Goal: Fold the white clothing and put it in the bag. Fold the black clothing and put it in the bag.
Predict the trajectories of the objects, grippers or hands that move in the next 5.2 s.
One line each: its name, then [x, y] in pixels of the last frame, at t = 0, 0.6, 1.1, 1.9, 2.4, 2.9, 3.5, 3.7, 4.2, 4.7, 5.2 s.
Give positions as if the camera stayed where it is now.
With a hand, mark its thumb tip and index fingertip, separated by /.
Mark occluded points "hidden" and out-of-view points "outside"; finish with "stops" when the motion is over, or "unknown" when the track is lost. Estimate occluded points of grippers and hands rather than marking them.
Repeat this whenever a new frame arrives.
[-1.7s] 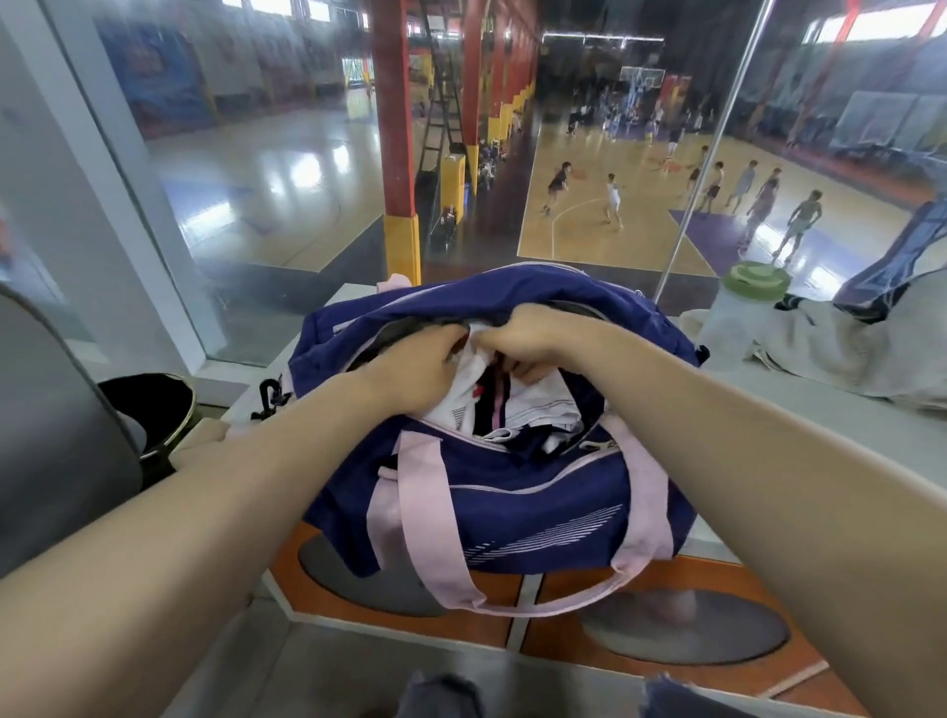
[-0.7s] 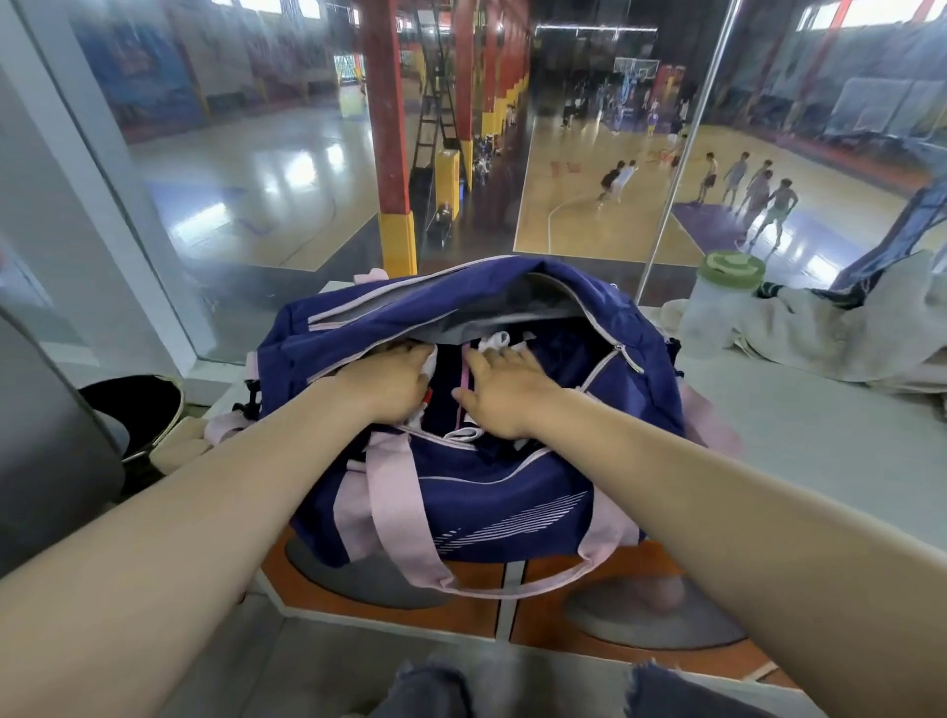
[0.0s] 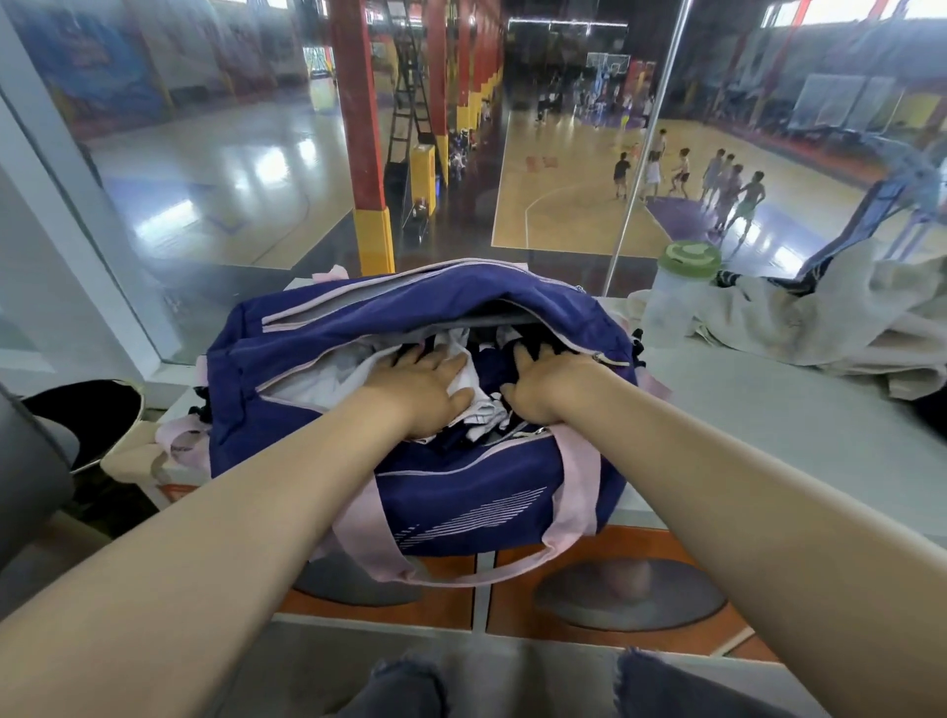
black clothing: hidden outside outside outside outside outside outside outside outside [865, 429] [662, 410]
left hand: [468, 387]/[462, 346] [548, 382]/[538, 355] [827, 452]/[812, 395] [905, 507]/[903, 458] outside outside outside outside outside [859, 304]/[880, 336] [693, 320]/[649, 282]
right hand: [507, 381]/[519, 334] [570, 375]/[557, 364] [924, 426]/[930, 384] outside outside outside outside outside outside outside/[937, 411] [717, 361]/[710, 351]

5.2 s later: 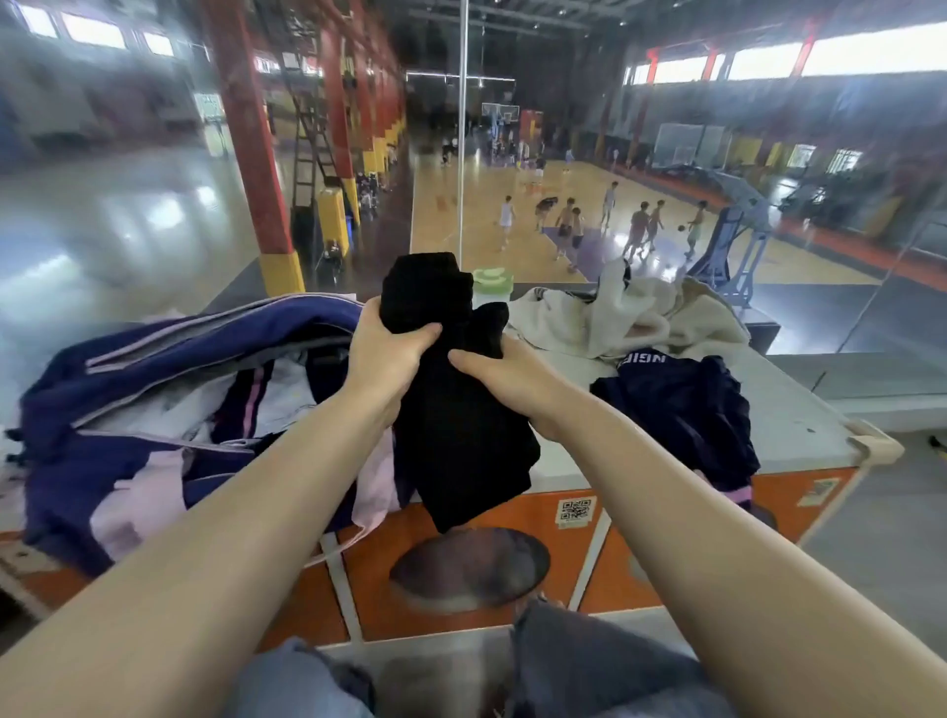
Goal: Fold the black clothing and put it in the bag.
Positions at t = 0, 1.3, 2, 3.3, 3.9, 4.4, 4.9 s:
navy duffel bag with pink straps: [200, 444] [234, 451] [230, 449] [271, 451] [278, 457] [312, 459] [313, 462]
black clothing: [451, 400] [345, 454] [340, 432] [340, 383] [353, 399] [355, 337] [378, 373]
left hand: [442, 324]/[415, 299] [282, 345]/[289, 337] [236, 350]/[256, 320] [283, 322]/[298, 301] [362, 376]/[364, 346] [393, 391]/[399, 352] [387, 348]/[373, 319]
right hand: [450, 352]/[449, 346] [341, 416]/[339, 410] [338, 395]/[318, 354] unknown

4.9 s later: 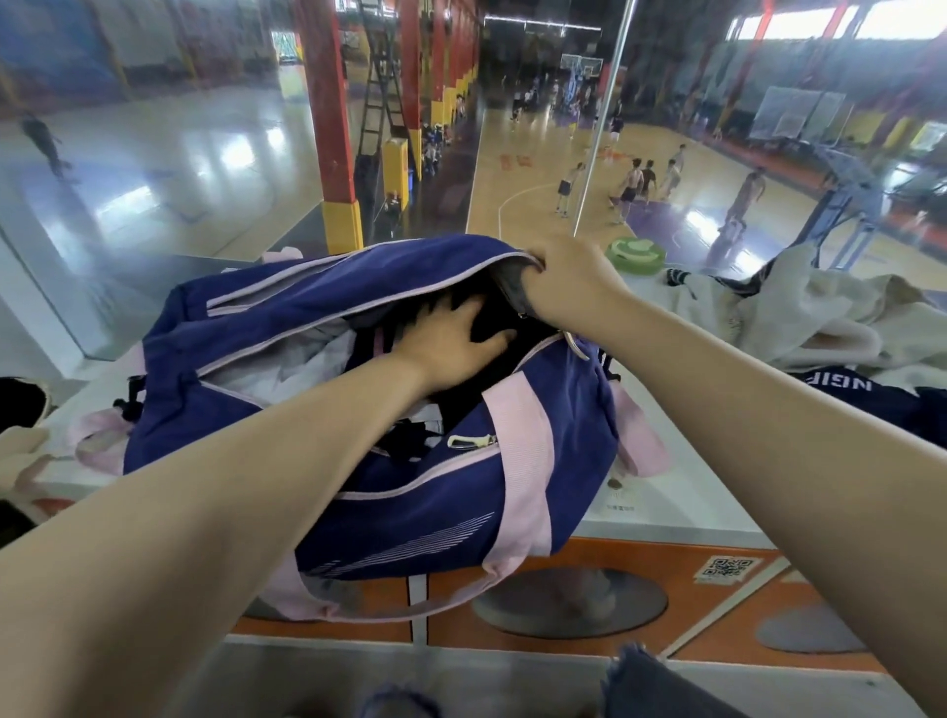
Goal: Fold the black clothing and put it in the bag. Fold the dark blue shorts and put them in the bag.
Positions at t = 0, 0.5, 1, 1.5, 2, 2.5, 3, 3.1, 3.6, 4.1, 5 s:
black clothing: [481, 355] [467, 372] [511, 347] [494, 339] stops
navy jersey with white lettering: [873, 403] [873, 403] [873, 403] [873, 403] [885, 428] [885, 422] [847, 410] [832, 415] [819, 426] [744, 365] [482, 370]
left hand: [509, 331]/[489, 292] [526, 341]/[502, 307] [513, 315]/[518, 344] [787, 417]/[773, 383] [867, 502]/[864, 458] [885, 509]/[871, 466] [856, 410]/[863, 434] [829, 395]/[832, 424] [831, 439]/[826, 421] [764, 359]/[760, 334] [386, 328]/[404, 333]
right hand: [526, 266]/[533, 284] [533, 256]/[539, 276] [566, 286]/[567, 281] [880, 389]/[878, 370] [860, 500]/[878, 459] outside/[944, 480] outside outside [918, 443]/[880, 421] [864, 367]/[849, 359] [491, 318]/[488, 314]

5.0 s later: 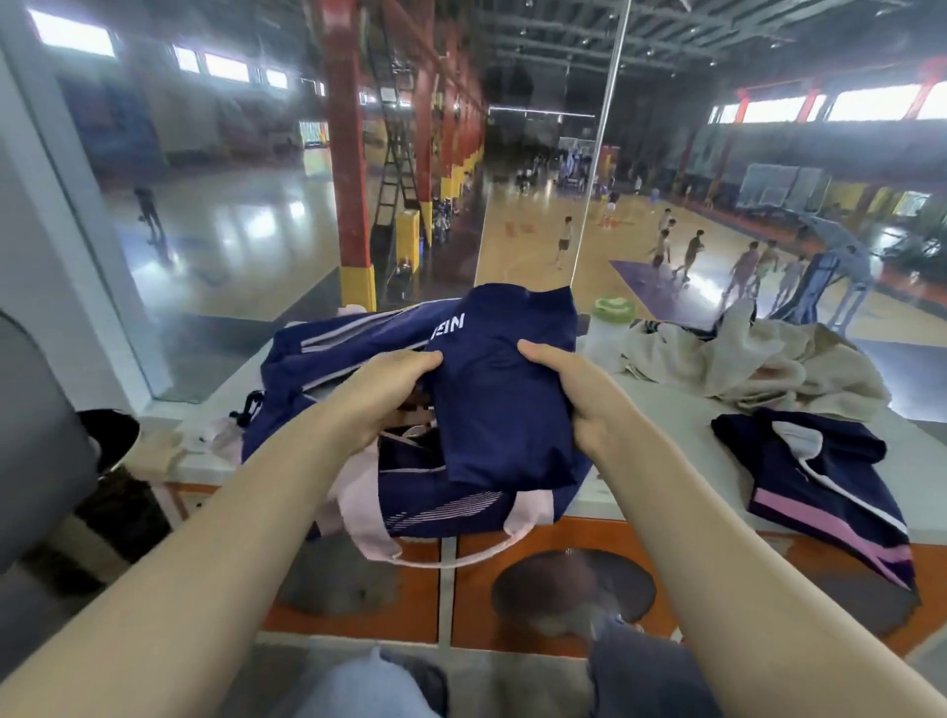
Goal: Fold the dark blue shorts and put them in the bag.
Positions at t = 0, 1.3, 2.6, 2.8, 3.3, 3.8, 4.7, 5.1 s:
navy jersey with white lettering: [503, 388] [426, 383] [448, 402] [453, 402] [447, 398] [455, 395] [418, 382] [418, 382]
dark blue shorts with pink stripe: [821, 481] [821, 481] [821, 481] [821, 481] [821, 481] [821, 481] [823, 465] [764, 467]
left hand: [443, 354]/[452, 358] [397, 312]/[401, 288] [446, 391]/[434, 347] [450, 398]/[437, 356] [456, 426]/[433, 364] [453, 422]/[434, 371] [679, 443]/[670, 407] [776, 485]/[737, 450]
right hand: [512, 345]/[509, 345] [414, 335]/[423, 330] [443, 373]/[469, 348] [443, 375]/[475, 357] [459, 385]/[482, 359] [477, 445]/[497, 456] [748, 434]/[745, 420] [811, 471]/[822, 454]

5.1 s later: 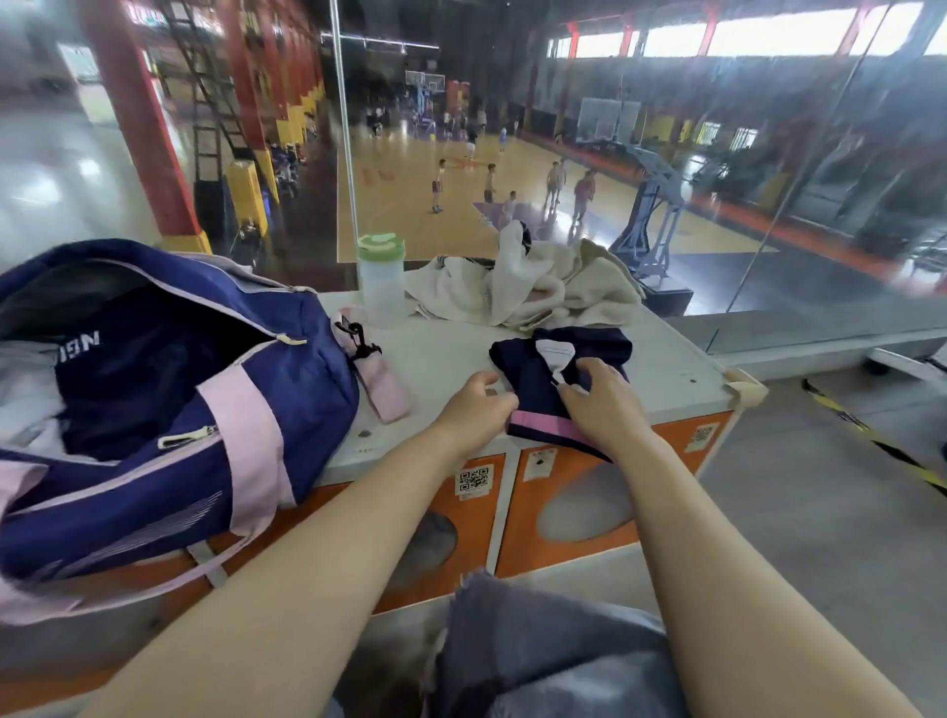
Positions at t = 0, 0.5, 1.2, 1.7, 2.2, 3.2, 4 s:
navy duffel bag with pink straps: [155, 429] [155, 429] [155, 429] [155, 429] [155, 429] [155, 429] [154, 466]
dark blue shorts with pink stripe: [559, 382] [564, 392] [574, 385] [553, 394] [485, 376] [190, 369] [236, 419]
left hand: [520, 404]/[500, 376] [542, 386]/[514, 360] [568, 373]/[520, 354] [551, 384]/[511, 359] [465, 349]/[443, 298] [29, 325]/[55, 274] outside
right hand: [563, 382]/[576, 364] [623, 339]/[608, 347] [573, 387]/[557, 375] [556, 384]/[532, 374] [490, 349]/[511, 316] [34, 273]/[131, 296] [73, 366]/[90, 328]

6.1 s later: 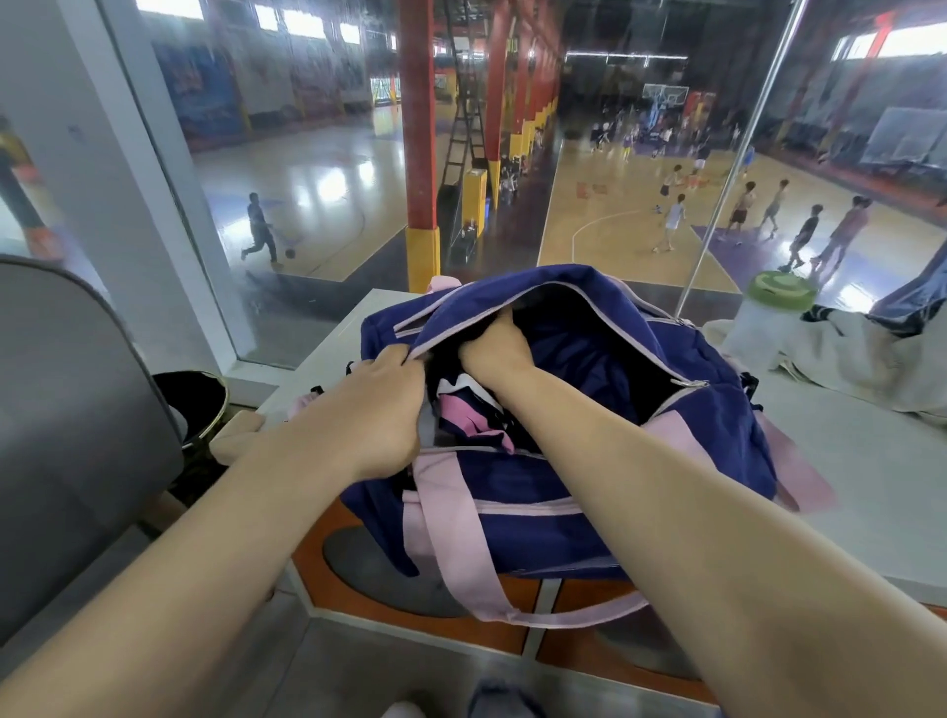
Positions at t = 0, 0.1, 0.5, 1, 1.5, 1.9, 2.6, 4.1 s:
navy duffel bag with pink straps: [540, 459] [544, 459] [544, 446] [547, 442] [545, 439] [540, 440] [545, 436] [542, 422]
dark blue shorts with pink stripe: hidden [472, 407] [449, 400] [428, 364] [434, 338] [431, 379] [439, 323] hidden
left hand: [404, 420]/[415, 389] [411, 408]/[422, 361] [419, 386]/[435, 306] [392, 387]/[423, 312] [385, 366]/[418, 313] [377, 357]/[419, 289] [384, 348]/[422, 282] [650, 403]/[648, 352]

